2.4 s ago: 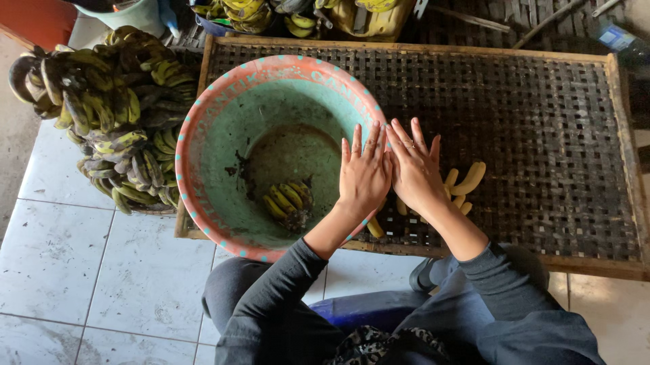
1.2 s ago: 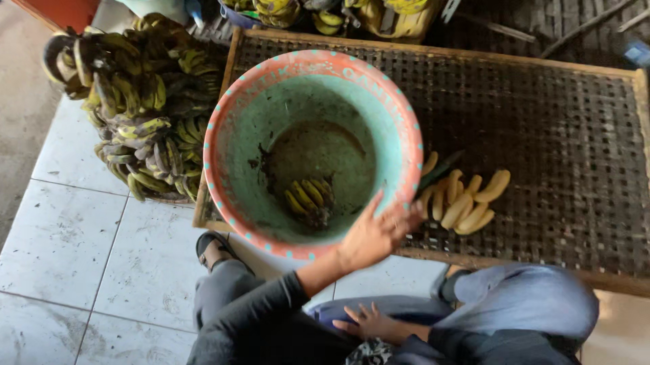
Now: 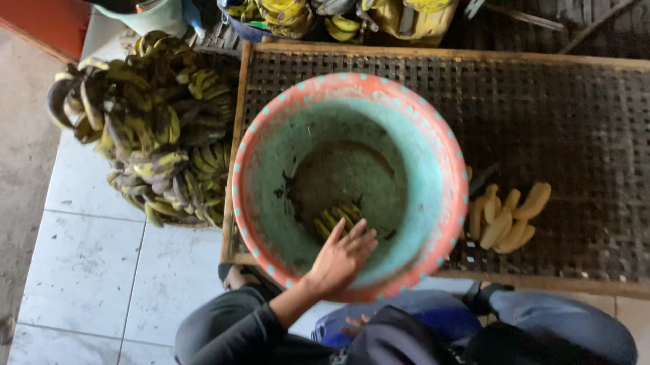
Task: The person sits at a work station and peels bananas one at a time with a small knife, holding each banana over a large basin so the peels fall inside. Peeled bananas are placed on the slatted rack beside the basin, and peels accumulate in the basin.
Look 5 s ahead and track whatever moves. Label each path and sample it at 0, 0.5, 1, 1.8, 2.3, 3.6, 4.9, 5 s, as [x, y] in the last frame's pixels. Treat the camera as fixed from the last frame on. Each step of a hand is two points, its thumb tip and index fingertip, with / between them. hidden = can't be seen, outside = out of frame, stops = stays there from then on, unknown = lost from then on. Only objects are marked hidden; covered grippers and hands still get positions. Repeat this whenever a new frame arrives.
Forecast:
small knife with teal handle: [481, 179] [481, 179] [469, 185] [527, 135] [363, 194] [393, 168] [422, 140] [419, 112]
small banana: [350, 212] hidden hidden [353, 217] [343, 212] [325, 161] [354, 197] [347, 195]
left hand: [358, 261]/[371, 242] [348, 231]/[367, 227] [353, 229]/[362, 229] [355, 237]/[366, 236] [352, 222]/[360, 211] [310, 157]/[307, 148] [357, 192]/[363, 163] [352, 186]/[355, 163]
right hand: [370, 330]/[358, 311] [401, 316]/[397, 310] [481, 147]/[493, 151] [531, 124]/[544, 120] [363, 218]/[374, 203] [390, 182]/[397, 172] [425, 151]/[430, 134] [438, 133]/[442, 112]

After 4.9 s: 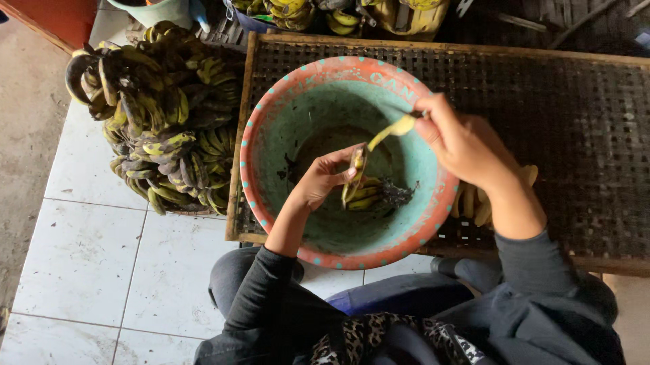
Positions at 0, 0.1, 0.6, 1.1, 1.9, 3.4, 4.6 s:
small knife with teal handle: [418, 114] [417, 84] [374, 140] [400, 142] [377, 140] [545, 177] [392, 172]
small banana: [354, 174] [348, 175] [352, 163] [341, 152] [340, 150] [530, 181] [527, 177]
small banana: [368, 182] [368, 182] [368, 182] [368, 182] [368, 182] [358, 173] [384, 169]
left hand: [357, 172]/[362, 146] [352, 167]/[355, 148] [365, 174]/[356, 161] [349, 157]/[347, 140] [360, 155]/[351, 130] [364, 179]/[357, 169] [384, 182]/[384, 165]
right hand: [422, 126]/[426, 111] [434, 105]/[437, 88] [358, 155]/[363, 148] [383, 138]/[378, 139] [360, 146]/[364, 147] [524, 176]/[530, 182] [394, 179]/[403, 156]

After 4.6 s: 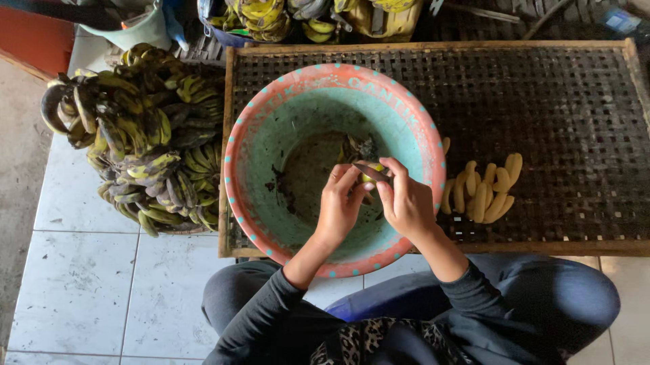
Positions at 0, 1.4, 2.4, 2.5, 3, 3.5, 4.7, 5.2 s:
small knife with teal handle: [378, 174] [366, 147] [391, 163] [388, 163] [387, 158] [400, 165] [487, 177] [370, 171]
small banana: [370, 172] [346, 167] [333, 160] [338, 163] [347, 163] [309, 149] hidden hidden
small banana: hidden hidden hidden hidden hidden hidden [339, 154] [330, 174]
left hand: [370, 185]/[369, 168] [351, 172]/[346, 150] [318, 163]/[312, 132] [321, 160]/[320, 133] [348, 172]/[337, 134] [319, 156]/[305, 132] [346, 144]/[352, 155] [301, 160]/[322, 163]
right hand: [381, 181]/[386, 157] [344, 161]/[348, 143] [374, 160]/[364, 161] [363, 173]/[365, 172] [369, 161]/[370, 170] [372, 170]/[372, 165] [466, 170]/[461, 166] [355, 187]/[359, 159]

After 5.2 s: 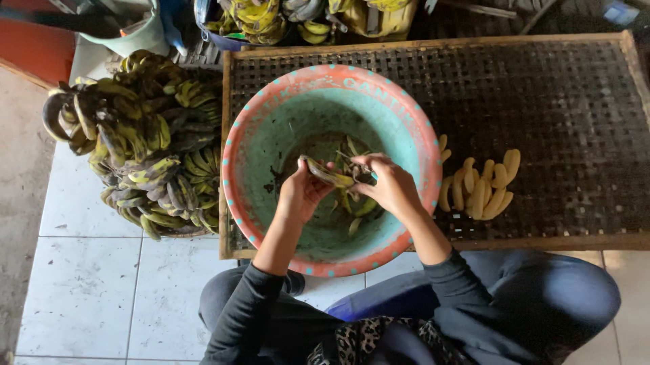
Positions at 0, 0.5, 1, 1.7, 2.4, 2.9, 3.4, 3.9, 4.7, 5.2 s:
small knife with teal handle: [368, 170] [365, 180] [341, 170] [365, 157] [352, 180] [364, 158] [361, 149] [363, 152] [453, 149] [491, 158]
small banana: [328, 174] [320, 179] [307, 164] [302, 173] [300, 166] [313, 159] [322, 170] [316, 162] [427, 159] [484, 176]
small banana: [364, 207] [364, 207] [364, 207] [364, 207] [364, 207] [364, 207] [364, 207] [364, 207] [364, 207] [354, 196]
left hand: [299, 161]/[320, 163] [318, 180]/[311, 164] [333, 172]/[328, 153] [316, 183]/[311, 165] [299, 159]/[297, 138] [309, 162]/[304, 136] [337, 177]/[325, 151] [324, 159]/[325, 153] [384, 171]/[373, 166] [369, 195]/[362, 173]
right hand: [353, 186]/[356, 158] [348, 188]/[358, 178] [345, 176]/[346, 151] [368, 147]/[365, 154] [334, 184]/[339, 176] [351, 160]/[346, 168] [335, 157]/[339, 150] [339, 150]/[340, 152] [424, 158]/[430, 153] [477, 165]/[484, 159]

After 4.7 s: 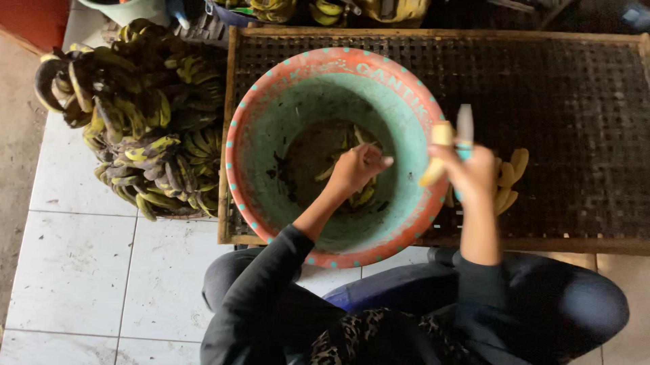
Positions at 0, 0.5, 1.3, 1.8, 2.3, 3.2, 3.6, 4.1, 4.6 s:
small knife with teal handle: [464, 144] [500, 156] [363, 177] [363, 157] [370, 143] [375, 145] [406, 170] [404, 151] [386, 163]
small banana: [438, 153] [493, 174] [503, 184] stops
small banana: [364, 196] [359, 186] [336, 158] [331, 181] [334, 180] [330, 154] [279, 145] [306, 152] [347, 149]
left hand: [392, 163]/[379, 156] [371, 186]/[366, 163] [331, 158]/[335, 141] [335, 183]/[339, 139] [340, 165]/[344, 155] [341, 156]/[335, 143] [264, 139]/[272, 124] [291, 139]/[305, 130] [341, 144]/[360, 141]
right hand: [434, 151]/[439, 147] [486, 161]/[492, 156] [369, 183]/[368, 159] [366, 176]/[368, 164] [355, 162]/[356, 133] [354, 140]/[354, 139] [398, 155]/[393, 162] [380, 162]/[382, 157] [365, 163]/[369, 158]

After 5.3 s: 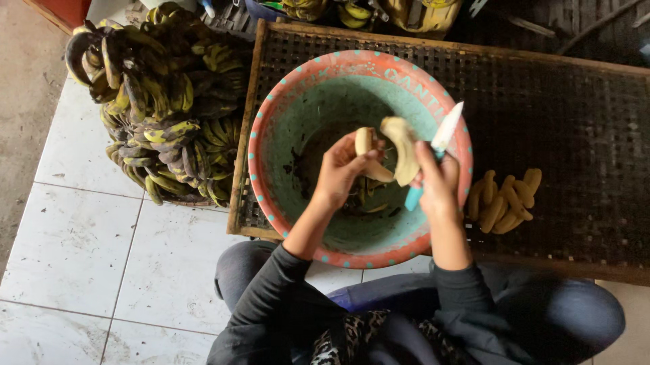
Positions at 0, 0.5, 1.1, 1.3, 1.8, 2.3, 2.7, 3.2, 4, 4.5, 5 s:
large green basin with orange rim: [361, 159] [361, 159] [352, 156] [340, 139] [325, 136] [314, 149] [304, 157] stops
small knife with teal handle: [436, 152] [389, 176] [528, 195] [442, 221] [444, 206] [511, 185] [486, 122] [470, 18] [466, 13] [463, 9] [471, 105]
small banana: [370, 157] [368, 160] [511, 200] hidden hidden hidden hidden hidden hidden hidden hidden
peeled banana: hidden hidden [447, 234] [447, 234] [443, 210] [497, 178] [482, 169] stops
bunch of yellow-green bananas: outside outside outside outside outside outside outside outside outside [432, 14] [450, 105]
left hand: [371, 153]/[369, 134] [375, 162]/[377, 152] [373, 253]/[392, 231] [344, 227]/[357, 216] [315, 222]/[328, 211] [295, 254]/[306, 238] [323, 251]/[330, 211] [402, 111]/[401, 110] [421, 134]/[418, 132] [427, 139]/[423, 136] [432, 163]/[428, 158]
right hand: [421, 145]/[418, 156] [372, 181]/[384, 170] [503, 190]/[521, 194] [427, 216]/[442, 213] [429, 209]/[455, 194] [489, 174]/[500, 172] [467, 128]/[484, 126] [453, 28]/[456, 32] outside [442, 10]/[448, 26] [454, 106]/[458, 112]

